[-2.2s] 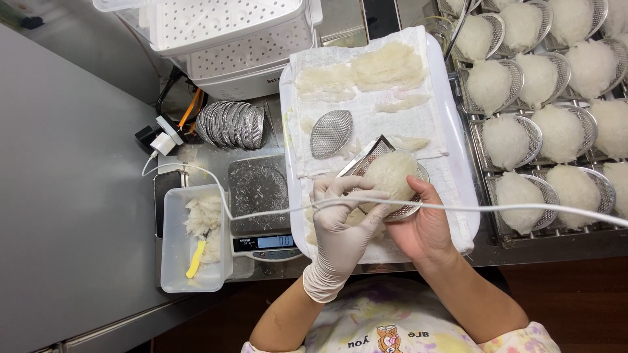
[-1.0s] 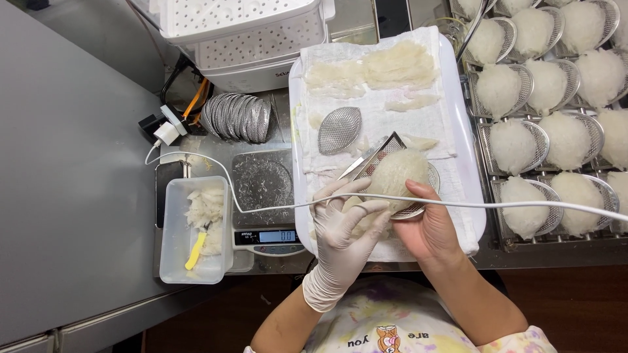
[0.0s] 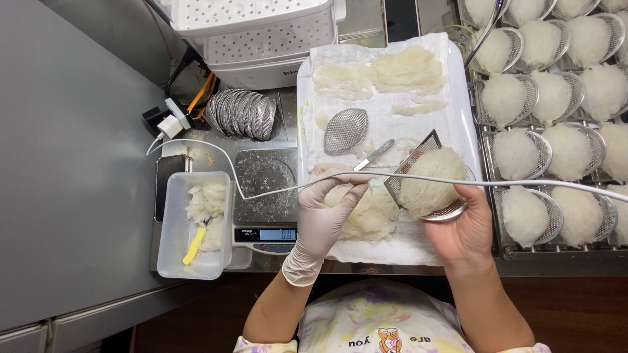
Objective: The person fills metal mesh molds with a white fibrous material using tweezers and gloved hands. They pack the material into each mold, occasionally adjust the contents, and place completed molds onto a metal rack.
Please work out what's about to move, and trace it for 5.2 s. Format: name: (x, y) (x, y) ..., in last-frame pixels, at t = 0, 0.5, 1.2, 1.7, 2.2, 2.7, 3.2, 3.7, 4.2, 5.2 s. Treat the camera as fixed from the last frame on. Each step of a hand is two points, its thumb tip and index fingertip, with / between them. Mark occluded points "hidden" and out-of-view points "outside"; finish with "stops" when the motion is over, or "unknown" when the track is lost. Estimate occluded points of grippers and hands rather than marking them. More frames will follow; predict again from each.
metal mesh mold filled with white fibers: (430, 181) (423, 184) (426, 179) (426, 178) (427, 178) (426, 179) (425, 179) (426, 183) (448, 202) (458, 170)
left hand: (368, 188)/(367, 180) (405, 166)/(405, 158) (415, 200)/(421, 196) (414, 211)/(404, 210) (421, 199)/(405, 198) (412, 199)/(400, 195) (405, 194)/(390, 194) (361, 169)/(371, 160) (399, 168)/(412, 159) (400, 174)/(406, 167)
right hand: (450, 174)/(443, 152) (444, 180)/(434, 161) (435, 181)/(430, 158) (436, 181)/(432, 162) (416, 190)/(421, 166) (420, 183)/(426, 158) (425, 183)/(429, 161) (455, 177)/(437, 158) (481, 190)/(434, 170) (485, 159)/(462, 136)

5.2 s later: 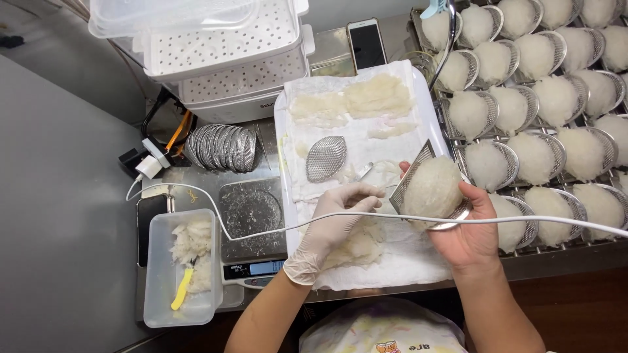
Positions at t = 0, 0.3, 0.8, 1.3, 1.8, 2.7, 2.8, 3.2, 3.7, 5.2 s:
metal mesh mold filled with white fibers: (432, 190) (430, 186) (418, 192) (426, 202) (431, 210) (424, 207) (422, 208) (419, 204) stops
left hand: (379, 197)/(383, 190) (355, 203)/(359, 195) (354, 202)/(357, 198) (368, 200)/(370, 194) (377, 204)/(379, 196) (439, 204)/(447, 195) (443, 199)/(449, 188) (425, 216)/(429, 203) (421, 230)/(427, 209) (399, 235)/(404, 217)
right hand: (453, 179)/(431, 157) (458, 175)/(437, 157) (452, 186)/(428, 168) (462, 193)/(433, 173) (465, 204)/(435, 182) (438, 198)/(417, 186) (437, 201)/(413, 189) (441, 196)/(414, 182) (429, 200)/(408, 187) (437, 192)/(422, 181)

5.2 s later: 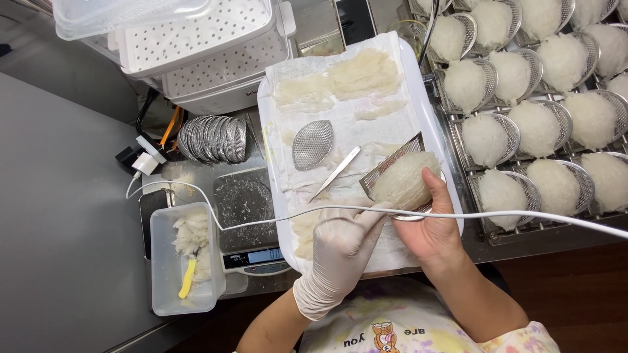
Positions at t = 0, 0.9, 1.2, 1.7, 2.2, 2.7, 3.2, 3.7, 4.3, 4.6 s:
metal mesh mold filled with white fibers: (404, 180) (409, 174) (414, 173) (404, 173) (401, 178) (402, 180) (392, 188) (390, 189) (387, 191) (391, 188)
leaf-shaped metal mesh cover: (313, 145) (313, 145) (313, 145) (315, 142) (317, 140) (358, 186) (384, 197) (383, 197) (382, 197) (341, 191)
left hand: (383, 218)/(387, 199) (347, 206)/(344, 192) (339, 206)/(337, 201) (324, 160)/(310, 126) (329, 157)/(315, 129) (372, 215)/(345, 166) (397, 222)/(376, 180) (396, 222)/(380, 181) (391, 221)/(380, 183) (350, 219)/(323, 174)
right hand: (424, 170)/(411, 159) (430, 164)/(420, 148) (440, 164)/(426, 148) (441, 162)/(411, 149) (436, 167)/(407, 154) (432, 168)/(404, 155) (422, 186)/(400, 167) (418, 185)/(392, 171) (416, 184)/(386, 170) (423, 177)/(395, 162)

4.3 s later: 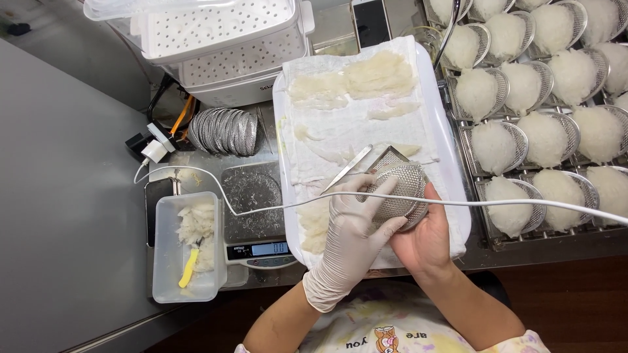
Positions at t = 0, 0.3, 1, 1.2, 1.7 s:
metal mesh mold filled with white fibers: (398, 189) (403, 186) (403, 204) (401, 210) (437, 202)
leaf-shaped metal mesh cover: (396, 193) (359, 183) (331, 166) stops
left hand: (403, 217)/(395, 179) (365, 211)/(341, 166) (373, 215)/(378, 202) (370, 213)/(378, 206) (408, 218)/(408, 200)
right hand: (428, 184)/(398, 169) (436, 176)/(408, 162) (432, 181)/(398, 177) (431, 196)/(402, 180) (471, 209)/(448, 201)

